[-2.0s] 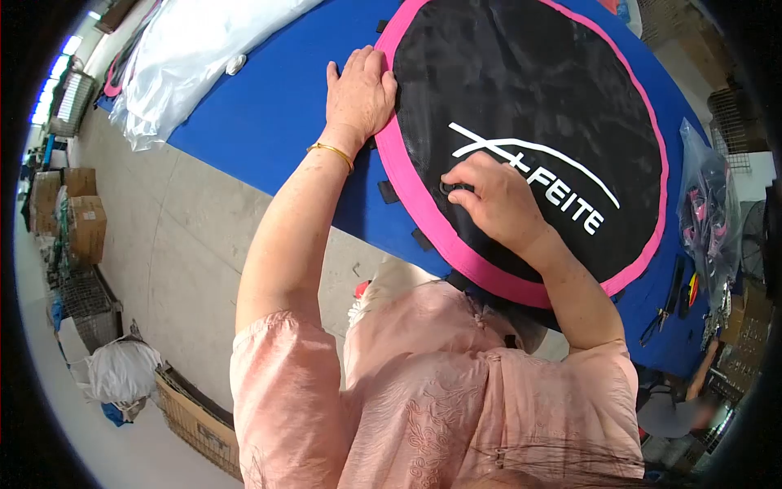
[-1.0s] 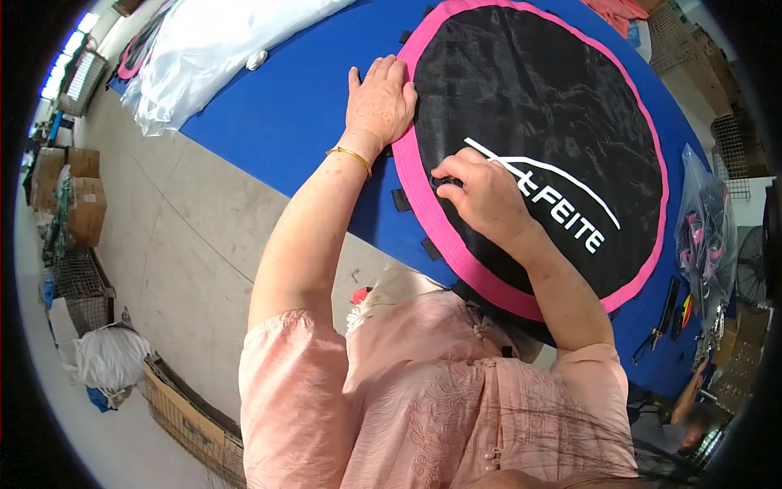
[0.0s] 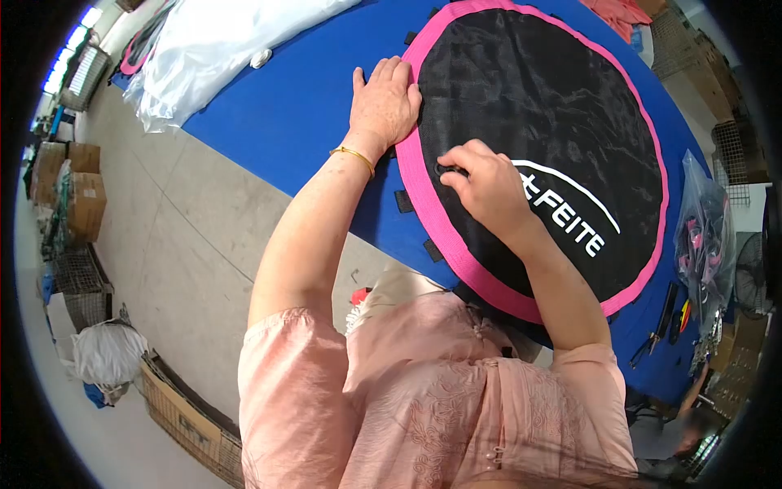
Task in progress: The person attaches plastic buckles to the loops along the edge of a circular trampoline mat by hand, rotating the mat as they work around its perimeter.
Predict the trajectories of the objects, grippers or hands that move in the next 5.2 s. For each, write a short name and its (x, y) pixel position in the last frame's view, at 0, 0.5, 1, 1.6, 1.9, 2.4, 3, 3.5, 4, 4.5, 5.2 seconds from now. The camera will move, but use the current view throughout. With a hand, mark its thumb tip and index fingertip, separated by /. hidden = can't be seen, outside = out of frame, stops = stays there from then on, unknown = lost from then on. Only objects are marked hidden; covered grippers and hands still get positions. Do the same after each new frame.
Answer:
small black plastic buckle: (450, 170) (482, 245) (463, 218) (453, 197) (451, 168) (447, 182) (452, 181) (480, 209) (492, 232) (481, 240) (509, 197)
right hand: (448, 179)/(449, 167) (478, 249)/(477, 237) (462, 224)/(462, 211) (453, 202)/(450, 188) (450, 178)/(446, 165) (448, 188)/(446, 175) (454, 183)/(452, 172) (484, 212)/(482, 198) (493, 235)/(492, 222) (484, 245)/(482, 233) (510, 206)/(511, 193)

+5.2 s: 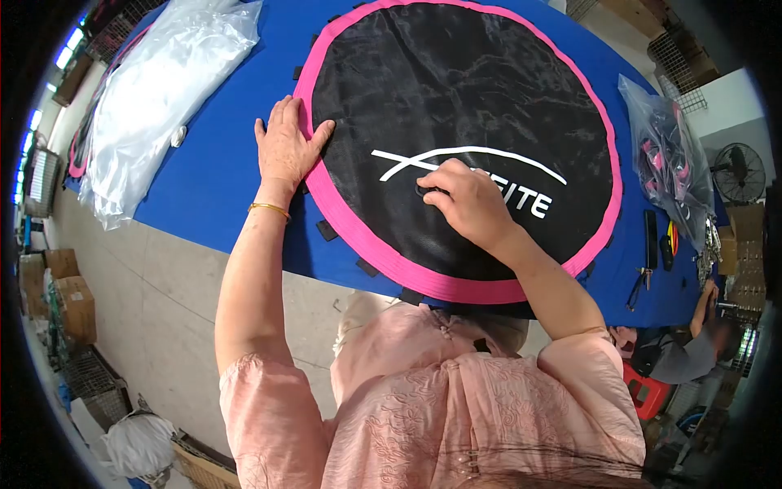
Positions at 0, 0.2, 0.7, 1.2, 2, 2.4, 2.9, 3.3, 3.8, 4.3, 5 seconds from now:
small black plastic buckle: (426, 191) (415, 219) (448, 252) (458, 237) (489, 258) (567, 210) (575, 174) (527, 142) (475, 111) (543, 134) (597, 161)
right hand: (430, 199)/(427, 186) (420, 221)/(416, 210) (452, 256)/(447, 247) (462, 241)/(459, 231) (491, 266)/(491, 254) (564, 214)/(568, 205) (575, 176)/(577, 167) (525, 145)/(526, 137) (473, 116)/(473, 109) (540, 138)/(544, 132) (591, 163)/(597, 158)

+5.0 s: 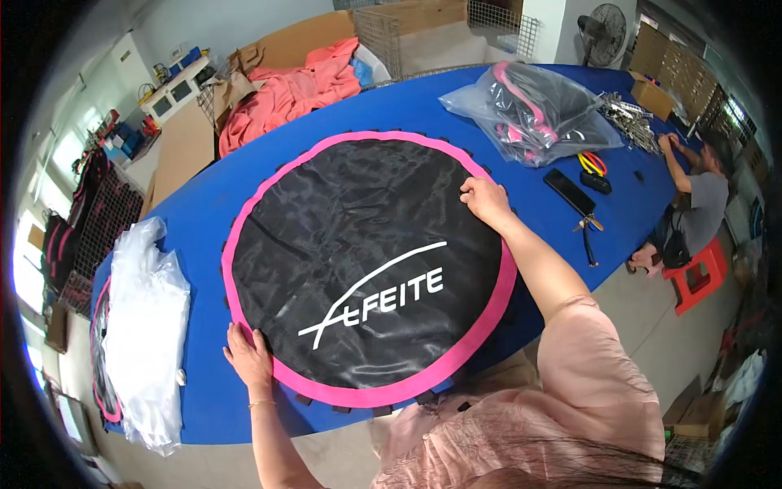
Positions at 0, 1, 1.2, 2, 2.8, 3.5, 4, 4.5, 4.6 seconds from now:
small black plastic buckle: (466, 193) (374, 233) (366, 234) (448, 199) (475, 245) hidden hidden hidden hidden
right hand: (461, 200)/(464, 191) (373, 241)/(372, 231) (364, 242)/(364, 233) (446, 205)/(447, 197) (478, 246)/(475, 238) (464, 202)/(460, 192) stops

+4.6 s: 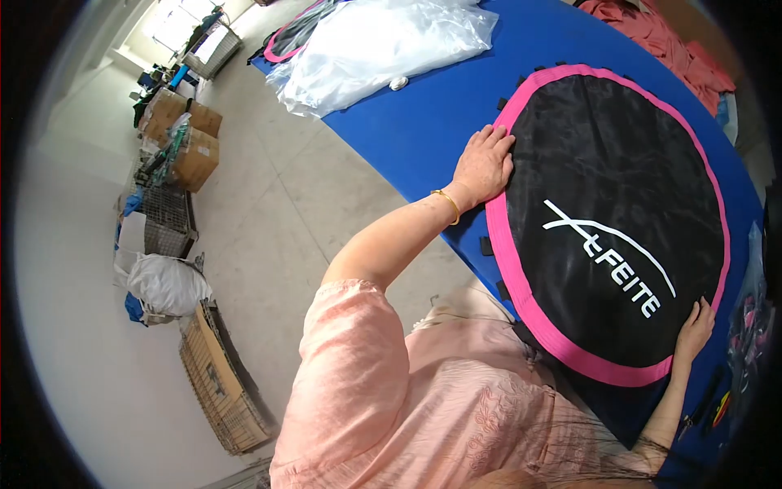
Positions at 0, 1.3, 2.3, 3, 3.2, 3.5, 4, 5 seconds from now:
round black trampoline mat with pink edge: (622, 208) (617, 214) (627, 220) (625, 229) stops
small black plastic buckle: hidden hidden (707, 274) (591, 265) (610, 273) (625, 280) (625, 280) (596, 259)
right hand: (698, 304)/(705, 296) (690, 313)/(695, 303) (710, 277)/(709, 277) (589, 275)/(594, 266) (594, 279)/(607, 267) (601, 434)/(624, 374) outside (567, 339)/(573, 325)

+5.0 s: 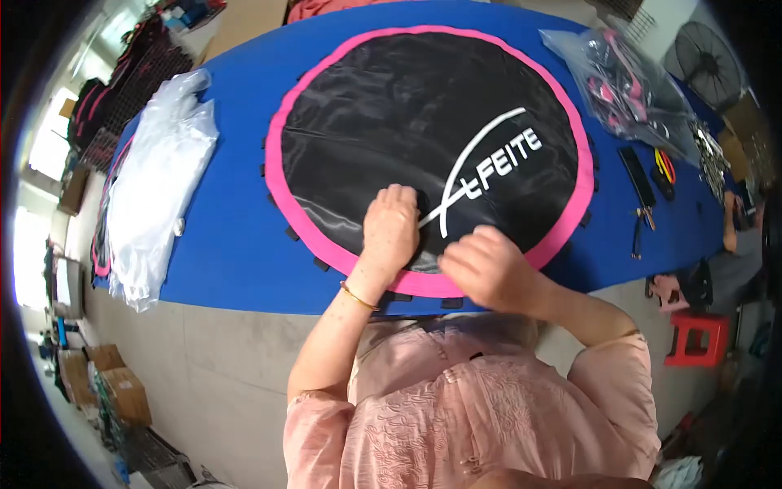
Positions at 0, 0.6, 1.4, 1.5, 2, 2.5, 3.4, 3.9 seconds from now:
small black plastic buckle: (417, 200) (440, 259) (444, 255) (437, 250) (366, 221) (366, 220) (435, 253) (452, 252)
left hand: (410, 210)/(411, 204) (431, 269)/(429, 260) (437, 265)/(433, 256) (431, 263)/(427, 253) (363, 229)/(357, 222) (361, 229)/(355, 220) (427, 267)/(431, 254) (441, 269)/(447, 256)
right hand: (456, 281)/(447, 268) (467, 262)/(461, 250) (470, 258)/(463, 250) (471, 258)/(463, 250) (471, 256)/(464, 250) (472, 257)/(464, 250) (520, 225)/(519, 210) (523, 224)/(523, 209)

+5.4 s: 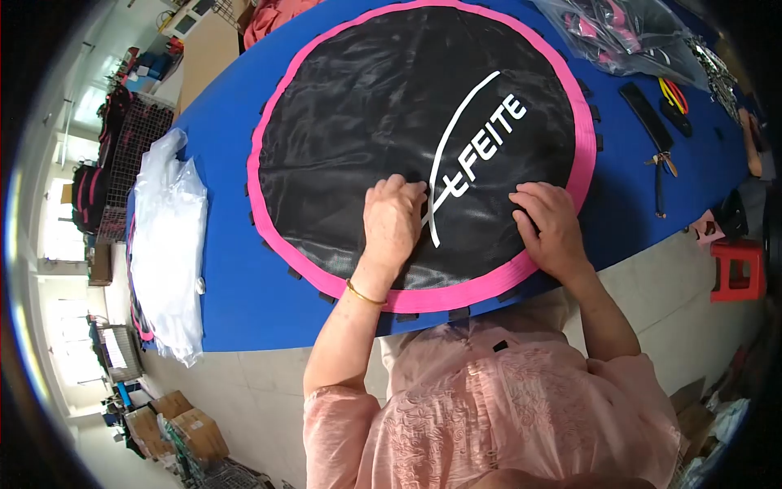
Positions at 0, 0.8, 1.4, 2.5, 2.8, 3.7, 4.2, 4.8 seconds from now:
small black plastic buckle: (424, 192) (470, 183) (515, 216) (480, 198) (397, 174) (381, 137) (340, 161) (405, 174)
left hand: (419, 196)/(422, 187) (469, 187)/(472, 181) (510, 228)/(518, 212) (475, 209)/(480, 196) (396, 180)/(397, 171) (378, 145)/(379, 137) (340, 166)/(339, 159) (401, 184)/(402, 176)
right hand: (521, 213)/(517, 196) (546, 189)/(544, 166) (560, 180)/(555, 155) stops

